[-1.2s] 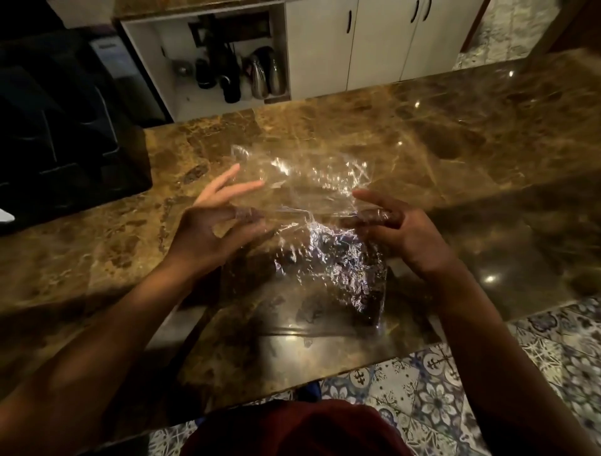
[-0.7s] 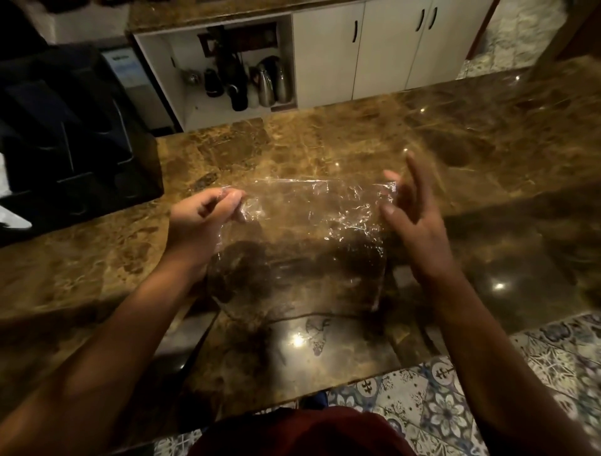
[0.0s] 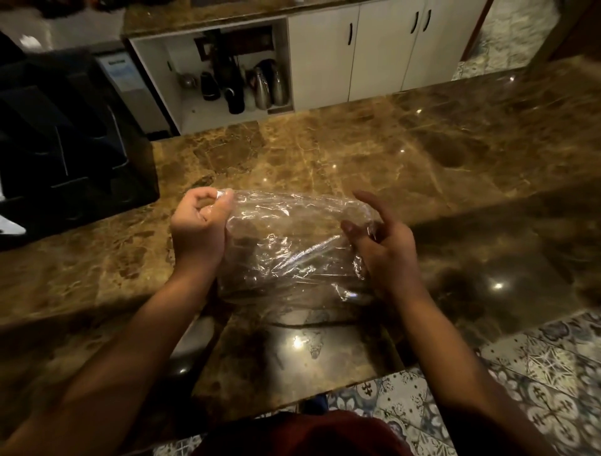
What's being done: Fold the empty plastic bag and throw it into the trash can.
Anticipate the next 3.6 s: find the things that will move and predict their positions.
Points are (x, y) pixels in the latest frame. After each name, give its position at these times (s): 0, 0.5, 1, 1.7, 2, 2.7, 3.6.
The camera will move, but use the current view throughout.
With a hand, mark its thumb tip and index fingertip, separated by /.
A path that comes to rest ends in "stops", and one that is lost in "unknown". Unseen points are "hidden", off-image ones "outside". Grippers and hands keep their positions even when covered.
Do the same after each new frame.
clear plastic bag: (297, 246) (291, 220) (136, 317) outside outside outside outside
left hand: (226, 191)/(222, 199) (217, 212)/(192, 184) (33, 336)/outside outside outside outside outside
right hand: (345, 224)/(354, 191) (350, 220)/(344, 193) (201, 277)/(188, 263) outside outside outside outside

